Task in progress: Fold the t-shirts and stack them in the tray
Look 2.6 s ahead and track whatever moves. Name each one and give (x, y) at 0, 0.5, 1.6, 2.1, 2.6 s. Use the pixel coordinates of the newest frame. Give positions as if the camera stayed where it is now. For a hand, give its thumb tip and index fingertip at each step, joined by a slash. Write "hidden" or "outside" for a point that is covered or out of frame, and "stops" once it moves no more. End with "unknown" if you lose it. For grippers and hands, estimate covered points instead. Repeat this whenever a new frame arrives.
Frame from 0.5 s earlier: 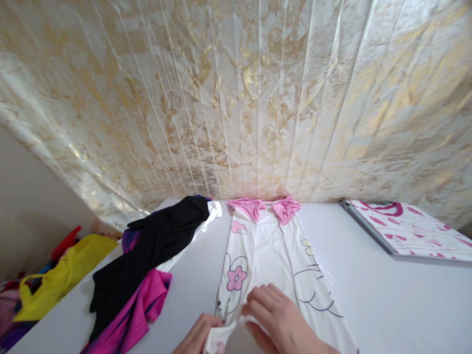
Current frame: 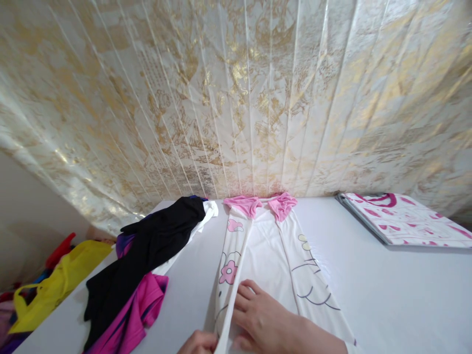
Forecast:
right hand: (232, 347)/(225, 324) (279, 321)/(256, 292) (256, 220)/(253, 211) (250, 305)/(240, 295) (240, 340)/(224, 338)

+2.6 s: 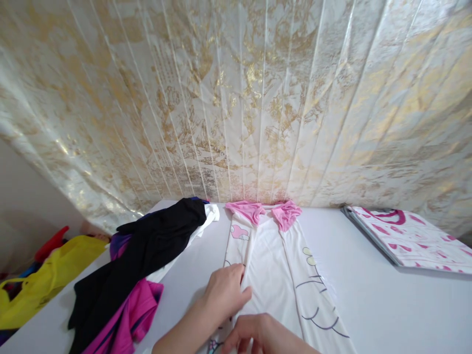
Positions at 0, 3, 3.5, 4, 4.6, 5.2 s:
white cartoon t-shirt with pink sleeves: (269, 280) (246, 267) (256, 273) (260, 278) (264, 291) (264, 291)
right hand: outside (219, 209)/(220, 207) (241, 214)/(240, 211) (243, 217)/(244, 215) (260, 252)/(253, 239) (284, 298)/(278, 269)

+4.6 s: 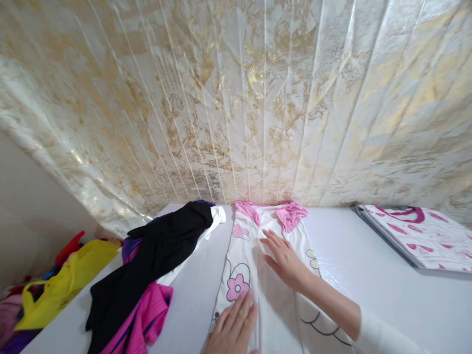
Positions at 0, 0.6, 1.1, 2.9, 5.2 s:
left hand: (249, 331)/(258, 302) (256, 292)/(259, 267) (250, 271)/(253, 252) unknown
right hand: (268, 253)/(261, 241) (296, 301)/(288, 270) outside (256, 244)/(254, 230) (263, 316)/(254, 322)

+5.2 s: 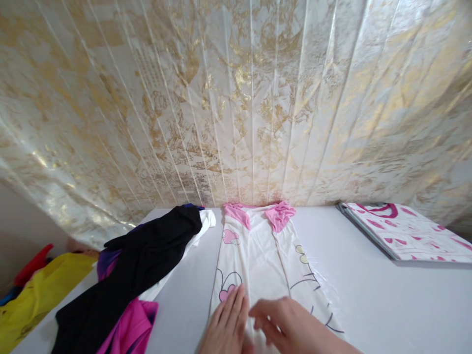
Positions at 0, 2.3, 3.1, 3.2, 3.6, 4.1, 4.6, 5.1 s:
white cartoon t-shirt with pink sleeves: (267, 283) (267, 283) (273, 309) (272, 304) (271, 294) (270, 279) (262, 257) (263, 255)
left hand: (251, 339)/(250, 299) outside/(248, 324) unknown
right hand: (254, 327)/(245, 334) (256, 258)/(250, 239) outside/(307, 352) unknown

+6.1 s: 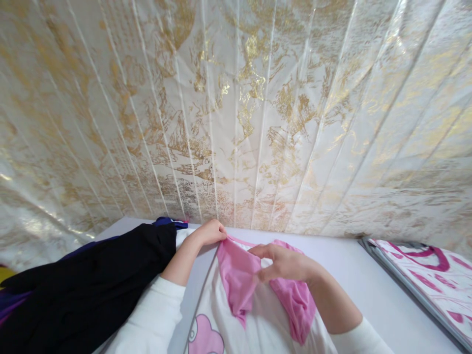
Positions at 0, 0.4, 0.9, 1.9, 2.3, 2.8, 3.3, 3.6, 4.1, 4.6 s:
white cartoon t-shirt with pink sleeves: (257, 315) (257, 315) (256, 316) (266, 311) (268, 311) (271, 314) (280, 316) (268, 311) (267, 313) (264, 309)
left hand: (231, 237)/(228, 236) (224, 234)/(222, 232) (218, 234)/(216, 231) (248, 257)/(261, 260) (266, 289)/(273, 268) (273, 295)/(282, 277) (279, 290)/(288, 277) (260, 255)/(255, 251) (216, 278)/(232, 262) (230, 265)/(231, 270)
right hand: (254, 283)/(261, 277) (275, 255)/(271, 252) (280, 256)/(271, 250) (305, 258)/(291, 249) (305, 291)/(282, 264) (329, 300)/(312, 282) (312, 272)/(310, 274) (315, 254)/(295, 238) (308, 263)/(286, 253) (294, 244)/(287, 247)

